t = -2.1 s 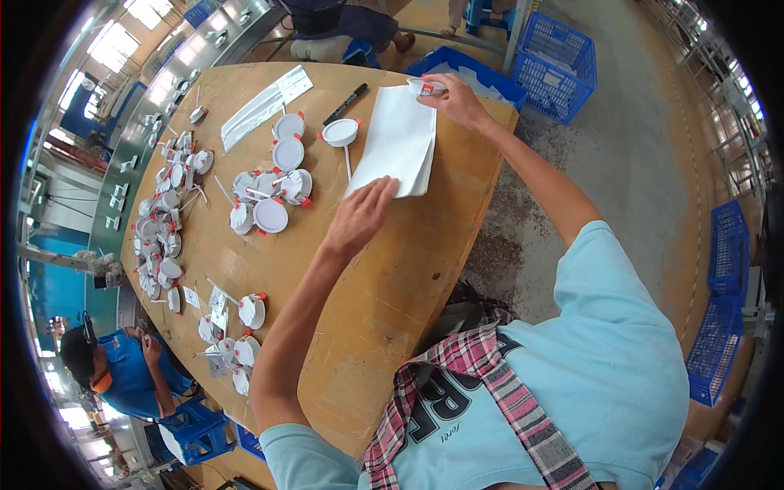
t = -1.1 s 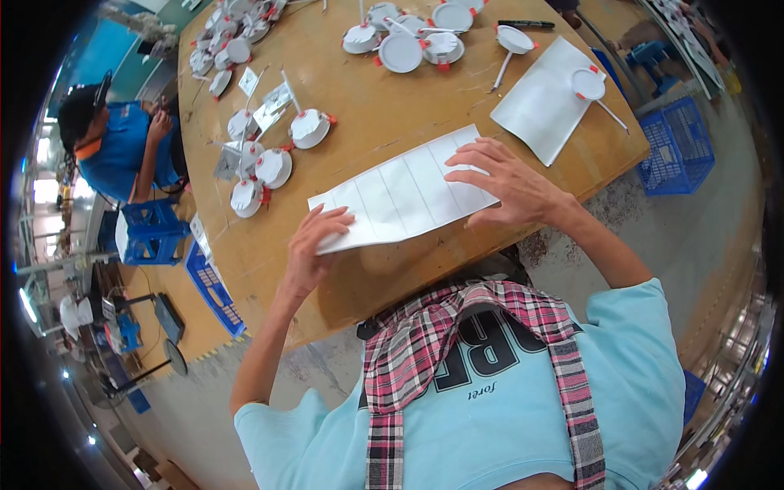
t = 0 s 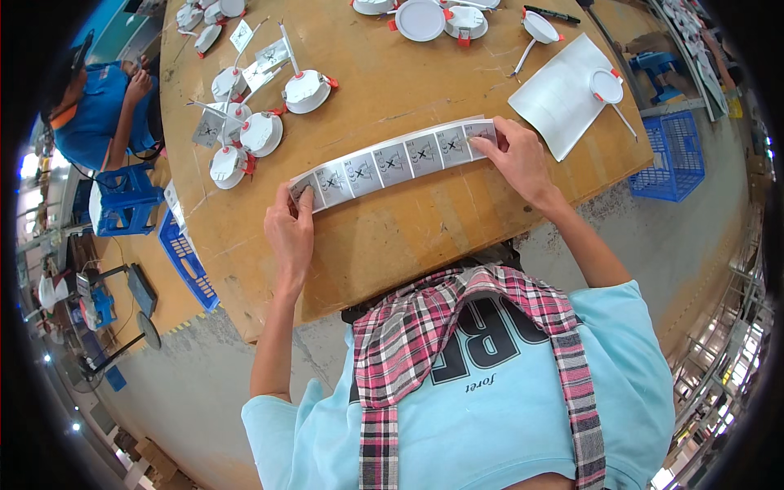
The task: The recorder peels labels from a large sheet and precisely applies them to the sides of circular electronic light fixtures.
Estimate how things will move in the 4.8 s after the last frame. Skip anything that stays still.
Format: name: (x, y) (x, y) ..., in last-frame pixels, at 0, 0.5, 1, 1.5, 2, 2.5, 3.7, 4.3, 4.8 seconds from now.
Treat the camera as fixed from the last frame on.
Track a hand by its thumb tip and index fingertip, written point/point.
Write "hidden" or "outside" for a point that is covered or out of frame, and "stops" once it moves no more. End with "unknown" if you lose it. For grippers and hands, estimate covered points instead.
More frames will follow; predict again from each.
left hand: (308, 190)/(305, 189) (307, 199)/(302, 196) (306, 206)/(285, 188) (312, 206)/(311, 197) (315, 207)/(313, 197) (310, 206)/(308, 193) (332, 207)/(378, 186) (336, 215)/(379, 184) (346, 215)/(378, 181)
right hand: (475, 143)/(487, 136) (472, 146)/(492, 120) (470, 147)/(495, 127) (477, 147)/(494, 141) (480, 146)/(495, 142) (473, 145)/(491, 142) (469, 140)/(489, 143) (463, 123)/(476, 116) (400, 179)/(406, 167)

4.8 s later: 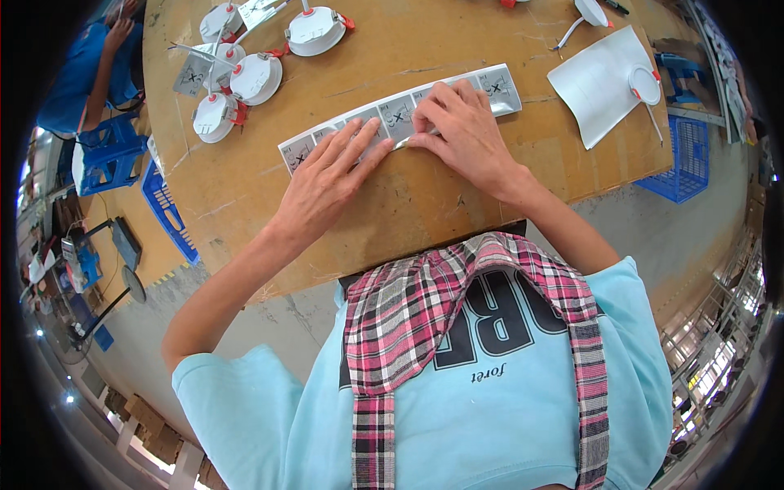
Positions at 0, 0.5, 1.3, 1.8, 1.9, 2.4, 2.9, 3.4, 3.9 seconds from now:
sheet of silver labels: (398, 118) (400, 116) (398, 114) (399, 120) (394, 119) (396, 128) (406, 122) (404, 122) (414, 119)
left hand: (350, 175)/(390, 140) (349, 172)/(391, 140) (352, 167)/(391, 134) (307, 209)/(325, 167) (289, 218)/(300, 179) (412, 184)/(446, 151) (406, 200)/(420, 147) (414, 201)/(426, 147) (413, 170)/(404, 107)
right hand: (415, 140)/(425, 128) (502, 116)/(513, 106) (482, 161)/(469, 119) (489, 153)/(473, 116) (491, 150)/(474, 113) (481, 151)/(466, 111) (534, 129)/(522, 97) (483, 150)/(468, 110) (518, 111)/(522, 81)

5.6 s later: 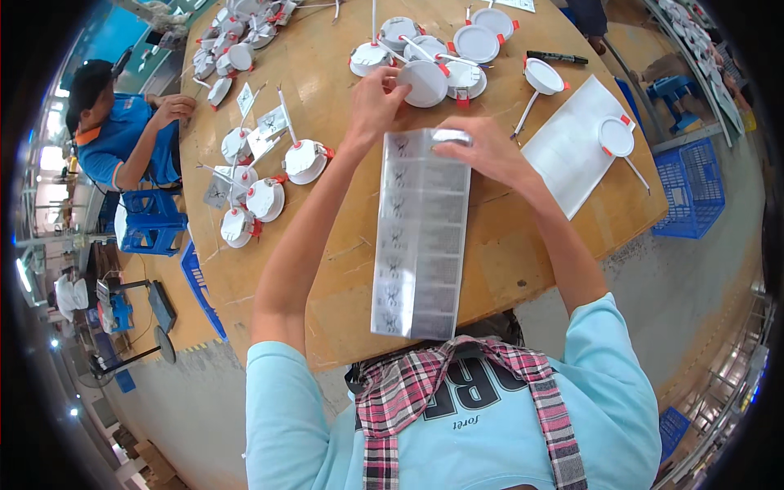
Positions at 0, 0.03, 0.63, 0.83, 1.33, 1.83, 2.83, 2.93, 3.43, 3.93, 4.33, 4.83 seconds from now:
sheet of silver labels: (420, 233) (421, 238) (415, 240) (419, 241) (426, 246) (464, 247) (476, 252) (476, 252) (476, 252) (482, 255) (493, 255) (482, 252)
round white downlight with red clips: (423, 83) (424, 84) (420, 84) (420, 84) (430, 79) (373, 154) (380, 196) (382, 199) (377, 204) (362, 212) stops
round white downlight with red clips: (369, 60) (369, 60) (369, 60) (369, 60) (369, 60) (358, 94) (299, 75) stops
left hand: (412, 84)/(395, 69) (412, 85)/(397, 70) (383, 151)/(385, 150) (389, 153)/(389, 156) (450, 87)/(417, 50) (367, 169)/(355, 127) (390, 186)/(368, 164) (396, 197)/(368, 166) (387, 213)/(366, 172) (415, 228)/(394, 183) (435, 191)/(421, 173) (425, 183)/(430, 188)
right hand: (442, 150)/(442, 138) (440, 152)/(440, 140) (435, 145)/(429, 137) (414, 140)/(414, 123) (406, 158)/(410, 150) (439, 164)/(428, 151) (405, 136)/(403, 141) (382, 133)/(378, 141) (341, 129)/(343, 136) (452, 176)/(450, 160) (474, 170)/(475, 163) (461, 170)/(465, 161)

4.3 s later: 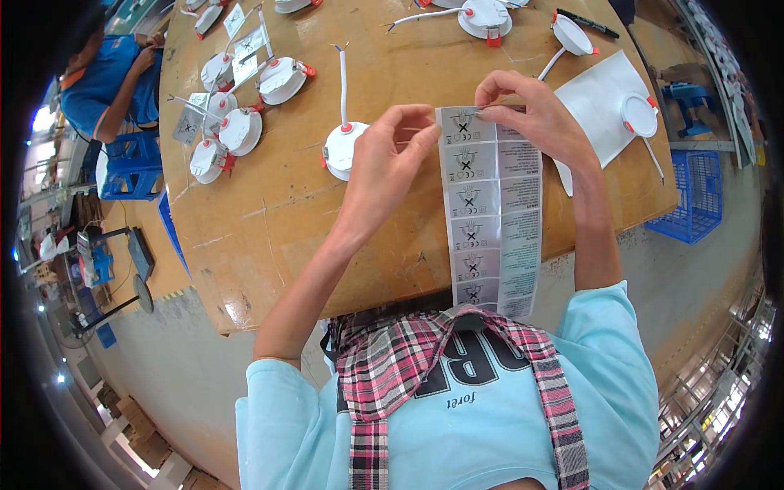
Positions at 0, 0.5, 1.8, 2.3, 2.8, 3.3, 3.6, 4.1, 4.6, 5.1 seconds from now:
sheet of silver labels: (495, 213) (484, 209) (491, 220) (491, 219) (484, 207) (486, 209) (488, 210) (488, 204) (482, 200) (482, 200)
silver printed label: hidden hidden hidden hidden (481, 119) (481, 119) (484, 119) (496, 116) (395, 133) (387, 88)
left hand: (438, 130)/(422, 110) (426, 119)/(431, 127) (439, 143)/(434, 144) (440, 143)/(431, 144) (410, 119)/(412, 84) (451, 126)/(444, 107) (454, 125)/(460, 97) (460, 133)/(466, 91) (329, 139)/(319, 100) (313, 105)/(300, 80)
right hand: (485, 114)/(486, 108) (471, 110)/(477, 102) (460, 142)/(455, 139) (458, 138)/(454, 136) (489, 129)/(480, 133) (492, 106)/(482, 108) (459, 80)/(471, 90) (455, 106)/(472, 113) (480, 34)/(466, 44) (415, 75)/(418, 77)

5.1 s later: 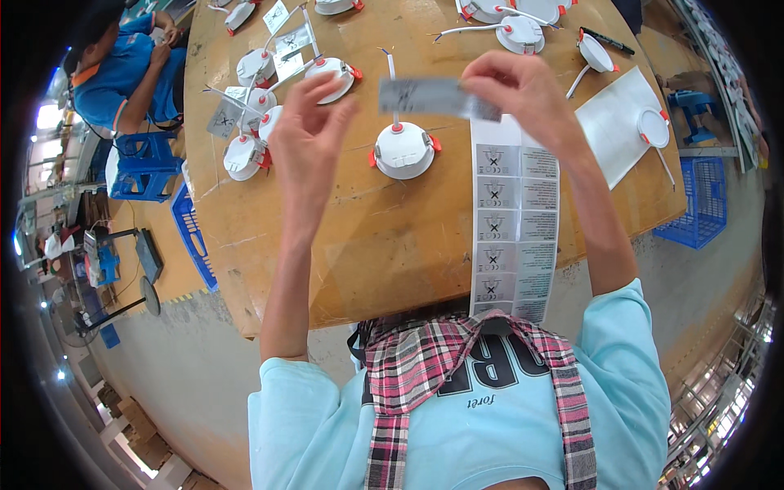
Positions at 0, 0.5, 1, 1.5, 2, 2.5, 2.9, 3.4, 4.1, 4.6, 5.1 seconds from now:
round white downlight with red clips: (403, 151) (403, 151) (403, 151) (403, 151) (403, 151) (403, 151) (403, 151) (403, 151) (403, 151) (414, 144) (419, 139)
silver printed label: (439, 98) (400, 84) (397, 92) (401, 96) (400, 93) (402, 93) (402, 94) (404, 94) (406, 92) (407, 96) (417, 102)
left hand: (366, 108)/(351, 83) (311, 79)/(372, 81) (372, 78)/(372, 69) (380, 85)/(378, 68) (379, 82)/(376, 66) (380, 81)/(378, 66) (383, 80)/(382, 65) (395, 77)/(392, 62) (383, 74)/(371, 58) (386, 86)/(399, 69) (435, 81)/(454, 87)
right hand: (467, 88)/(467, 90) (417, 68)/(417, 73) (414, 71)/(406, 70) (414, 80)/(410, 82) (415, 78)/(411, 80) (418, 80)/(415, 83) (428, 73)/(421, 81) (410, 70)/(412, 74) (417, 78)/(425, 87) (427, 75)/(424, 81) (444, 84)/(444, 85)

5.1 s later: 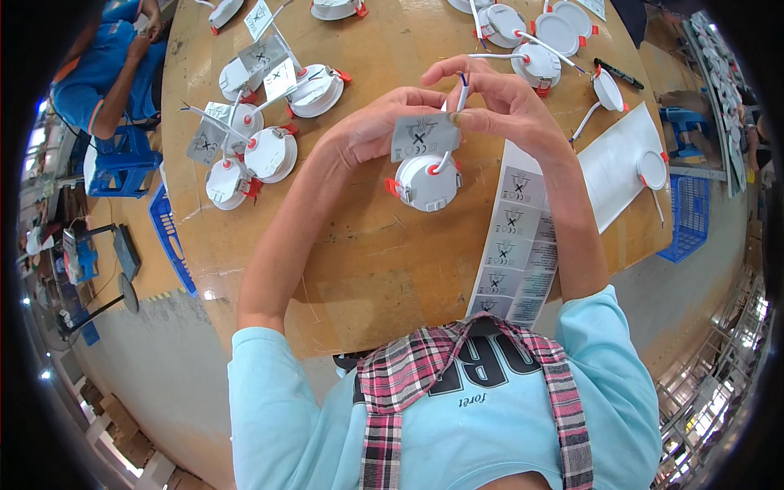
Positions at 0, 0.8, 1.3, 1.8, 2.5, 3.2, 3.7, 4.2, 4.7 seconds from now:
round white downlight with red clips: (426, 180) (422, 170) (420, 162) (421, 162) (419, 166) (405, 158) (407, 148) (399, 153) (400, 154)
silver printed label: (424, 135) (421, 110) (425, 100) (430, 102) (430, 100) (436, 96) (412, 79) (416, 85) (421, 99)
left hand: (444, 111)/(461, 115) (410, 106)/(422, 96) (400, 99)/(416, 99) (401, 95)/(413, 95) (404, 97)/(418, 95) (411, 93)/(421, 97) (390, 85)/(403, 83) stops
right hand: (460, 124)/(457, 121) (449, 110)/(454, 103) (454, 94)/(454, 89) (457, 97)/(457, 90) (455, 95)/(453, 90) (466, 99)/(462, 91) (448, 77)/(438, 68) (423, 69)/(417, 41) (459, 115)/(459, 107)

